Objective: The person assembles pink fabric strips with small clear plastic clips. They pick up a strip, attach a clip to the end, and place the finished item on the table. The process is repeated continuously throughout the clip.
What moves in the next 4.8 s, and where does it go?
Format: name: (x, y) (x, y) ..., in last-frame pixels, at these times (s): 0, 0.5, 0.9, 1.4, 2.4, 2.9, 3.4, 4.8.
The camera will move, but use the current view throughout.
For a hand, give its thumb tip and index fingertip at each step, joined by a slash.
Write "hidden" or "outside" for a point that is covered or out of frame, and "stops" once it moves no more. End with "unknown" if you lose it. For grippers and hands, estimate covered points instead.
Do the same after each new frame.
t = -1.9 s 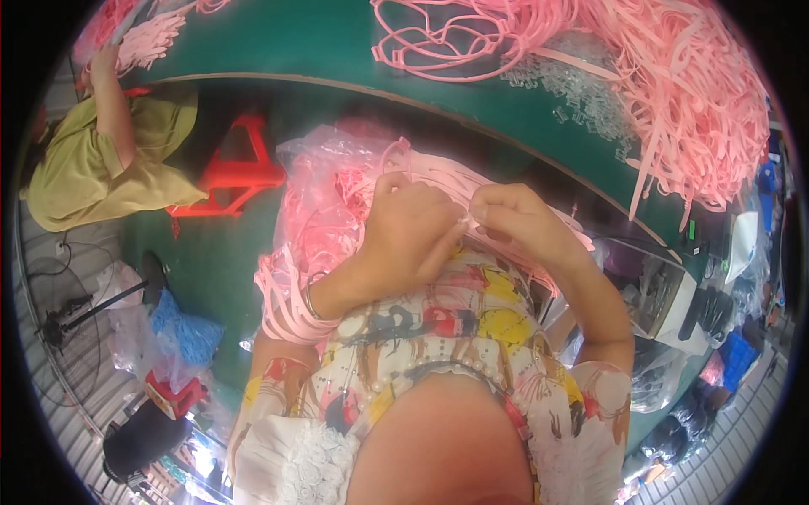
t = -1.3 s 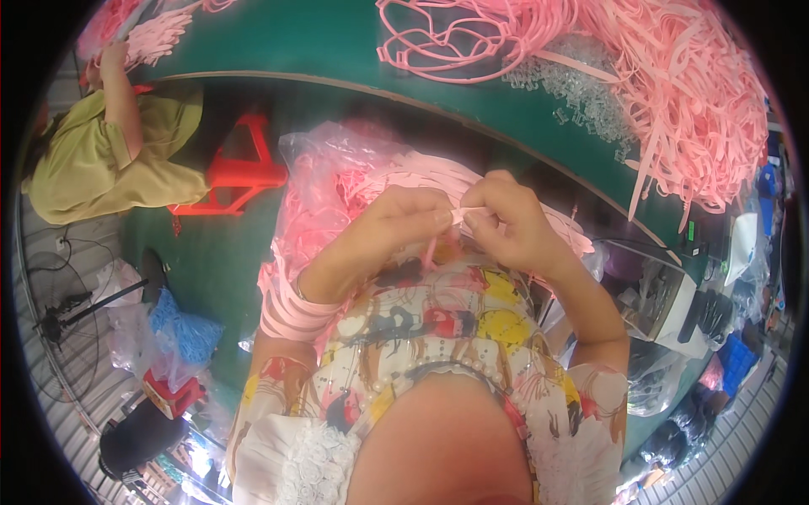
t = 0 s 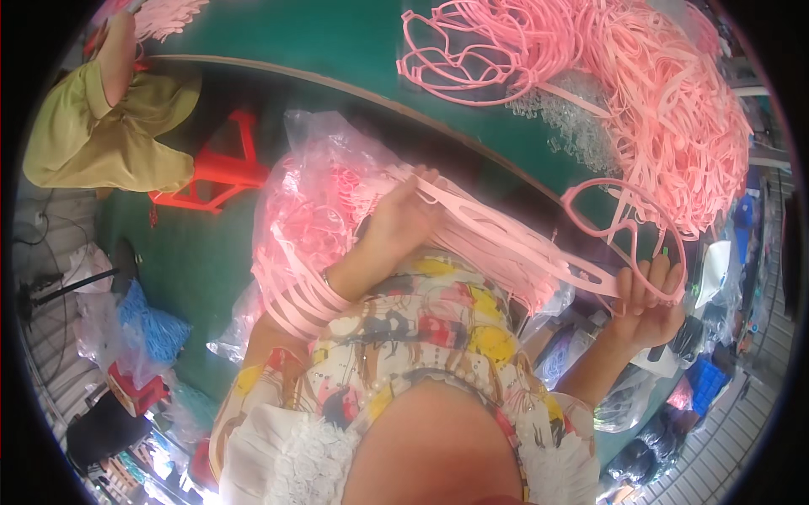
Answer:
pink goggle frame: (623, 235) (498, 206) (499, 199) (532, 233) (501, 241) (484, 245) (487, 254) (493, 266)
flat pink strap: (518, 237) (448, 211) (491, 182) (492, 203) (502, 212) (492, 221) (492, 234) (501, 249)
left hand: (413, 178)/(422, 168) (437, 149)/(465, 144) (488, 188)/(504, 177) (476, 185)/(484, 192) (494, 209)/(499, 192) (460, 208)/(471, 223) (472, 226)/(467, 231) (485, 245)/(493, 227)
right hand: (679, 299)/(668, 297) (550, 258)/(541, 247) (495, 246)/(523, 190) (508, 256)/(544, 195) (485, 234)/(506, 189) (508, 246)/(514, 226) (510, 247)/(509, 238) (516, 262)/(514, 260)

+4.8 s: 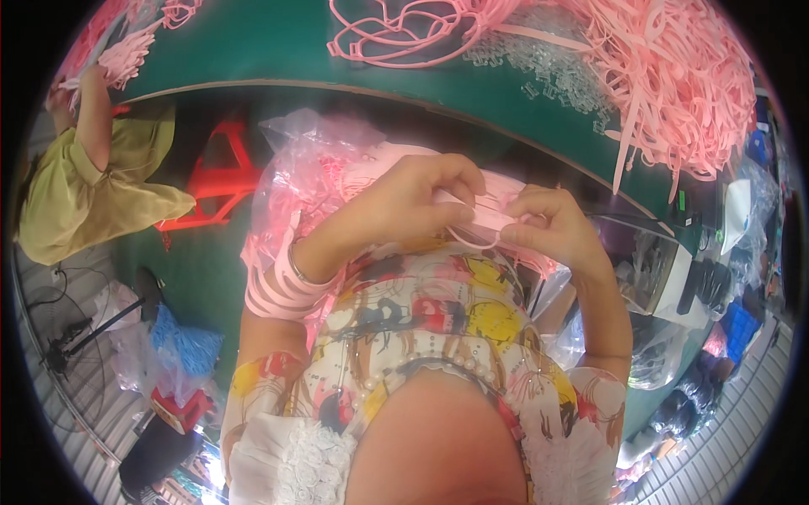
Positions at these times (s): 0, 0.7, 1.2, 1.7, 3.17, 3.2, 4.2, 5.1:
pink goggle frame: (480, 237) (485, 232) hidden hidden (484, 169) (484, 168) (489, 157) (513, 163)
flat pink strap: (487, 217) (484, 210) (480, 214) (481, 214) (494, 190) (495, 190) (460, 247) (475, 175)
small clear plastic clip: hidden hidden hidden hidden hidden hidden (477, 229) (480, 206)
left hand: (467, 217)/(473, 195) (452, 224)/(489, 184) (440, 244)/(472, 192) (521, 104)/(526, 89) (477, 233)/(497, 219) (477, 238)/(498, 224) (468, 229)/(475, 236) (475, 210)/(471, 199)
right hand: (507, 230)/(506, 227) (515, 225)/(512, 220) (517, 226)/(514, 224) (505, 228)/(504, 223) (512, 229)/(508, 228) (511, 229)/(507, 229) (490, 225)/(490, 220) (490, 215)/(490, 202)

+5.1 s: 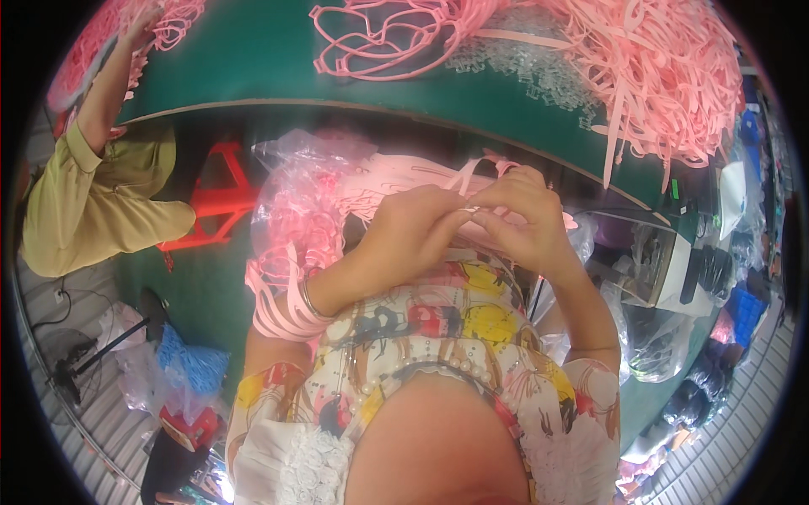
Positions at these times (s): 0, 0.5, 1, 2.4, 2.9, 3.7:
flat pink strap: (464, 181) (437, 172) (466, 215) hidden hidden hidden
small clear plastic clip: (471, 210) (454, 241) (468, 215) hidden hidden hidden
pink goggle frame: hidden hidden hidden (386, 60) (391, 60) (439, 173)
left hand: (466, 214)/(462, 203) (445, 230)/(446, 244) (449, 210)/(455, 194) (382, 108)/(374, 86) (342, 63)/(343, 51) (387, 151)/(387, 145)
right hand: (481, 219)/(480, 206) (468, 255)/(465, 240) (478, 218)/(467, 206) (427, 52)/(421, 44) (427, 44)/(414, 39) (490, 187)/(486, 169)

